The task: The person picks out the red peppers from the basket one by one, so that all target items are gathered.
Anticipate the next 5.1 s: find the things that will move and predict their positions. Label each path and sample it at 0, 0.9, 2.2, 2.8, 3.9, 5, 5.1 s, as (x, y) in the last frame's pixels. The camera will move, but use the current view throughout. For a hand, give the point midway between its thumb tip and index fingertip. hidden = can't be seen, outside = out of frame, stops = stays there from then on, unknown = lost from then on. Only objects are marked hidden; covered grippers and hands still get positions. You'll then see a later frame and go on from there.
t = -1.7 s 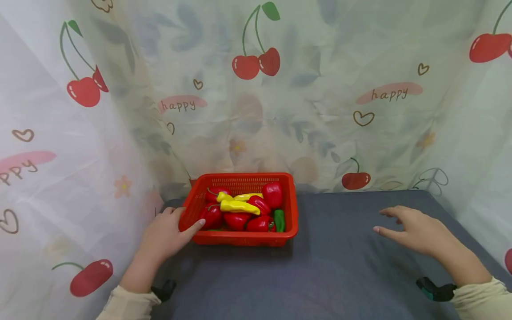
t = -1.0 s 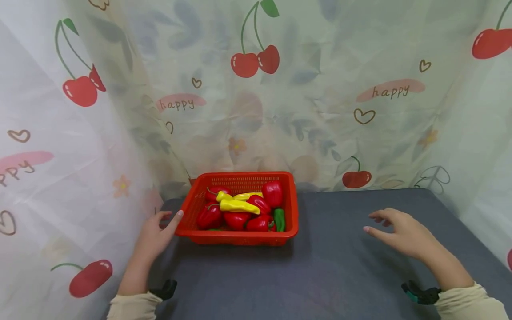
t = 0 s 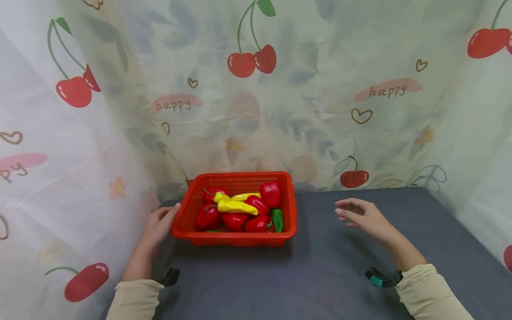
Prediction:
red plastic basket: (236, 208) (236, 208) (236, 209) (236, 209) (269, 214) (288, 214) (288, 215)
red bell pepper: (270, 194) (270, 194) (271, 194) (270, 194) (298, 198) (315, 197) (315, 197)
red bell pepper: (257, 204) (257, 204) (257, 205) (257, 205) (287, 210) (304, 209) (304, 210)
left hand: (182, 204) (184, 198) (189, 198) (190, 199) (215, 204) (230, 205) (230, 205)
right hand: (333, 206) (301, 196) (290, 196) (291, 196) (321, 199) (342, 199) (342, 199)

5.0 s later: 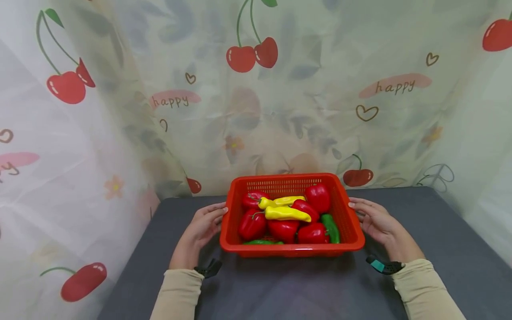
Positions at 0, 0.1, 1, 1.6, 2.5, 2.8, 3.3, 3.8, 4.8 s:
right hand: (346, 199) (346, 199) (346, 199) (345, 199) (330, 186) (321, 180) (307, 187) (306, 191) (307, 194)

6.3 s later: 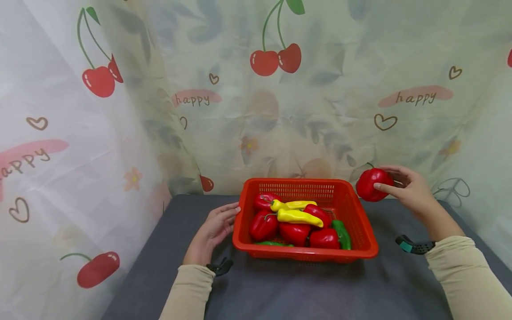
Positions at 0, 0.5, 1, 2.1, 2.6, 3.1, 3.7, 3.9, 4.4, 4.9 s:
red bell pepper: (374, 185) (402, 199) (423, 215) (425, 222) stops
right hand: (374, 176) (401, 189) (422, 202) (428, 212) (429, 212) (430, 212) (433, 211) (434, 211) (433, 209) (431, 205)

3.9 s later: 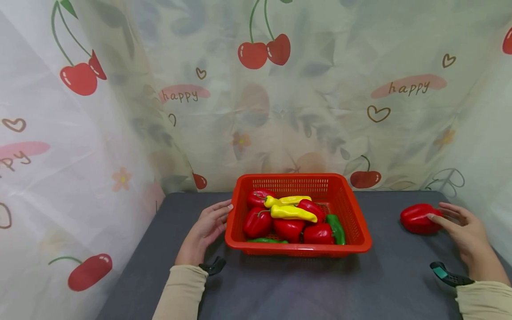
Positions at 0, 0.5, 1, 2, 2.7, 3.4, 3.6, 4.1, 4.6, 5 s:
right hand: (428, 203) (428, 201) (425, 197) (374, 178) (318, 180) (302, 195) (301, 197) (301, 200) stops

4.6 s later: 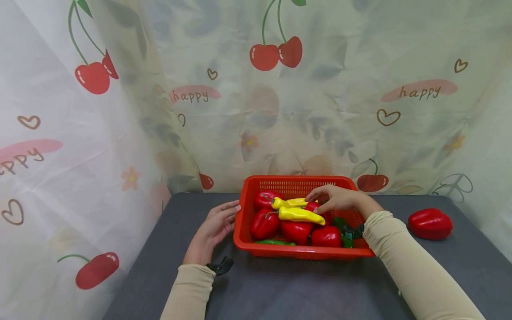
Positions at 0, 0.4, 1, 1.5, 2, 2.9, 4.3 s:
red bell pepper: (318, 212) (318, 212) (318, 212) (318, 210) (315, 209) (315, 199) (344, 181)
right hand: (308, 205) (307, 206) (308, 207) (308, 204) (308, 200) (313, 189) (348, 172)

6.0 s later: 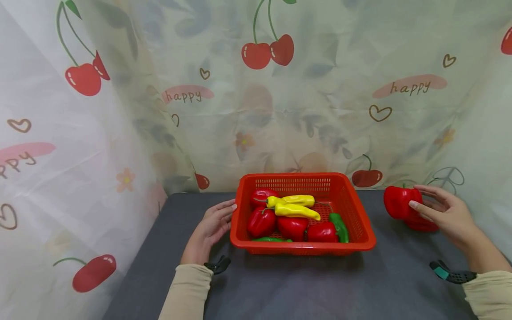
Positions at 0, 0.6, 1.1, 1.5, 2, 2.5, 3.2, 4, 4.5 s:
red bell pepper: (402, 203) (422, 224) (435, 238) (441, 244) (442, 248) (436, 246) stops
right hand: (406, 194) (423, 216) (435, 224) (444, 226) (441, 230) (441, 231) (443, 225) (420, 214) (393, 207)

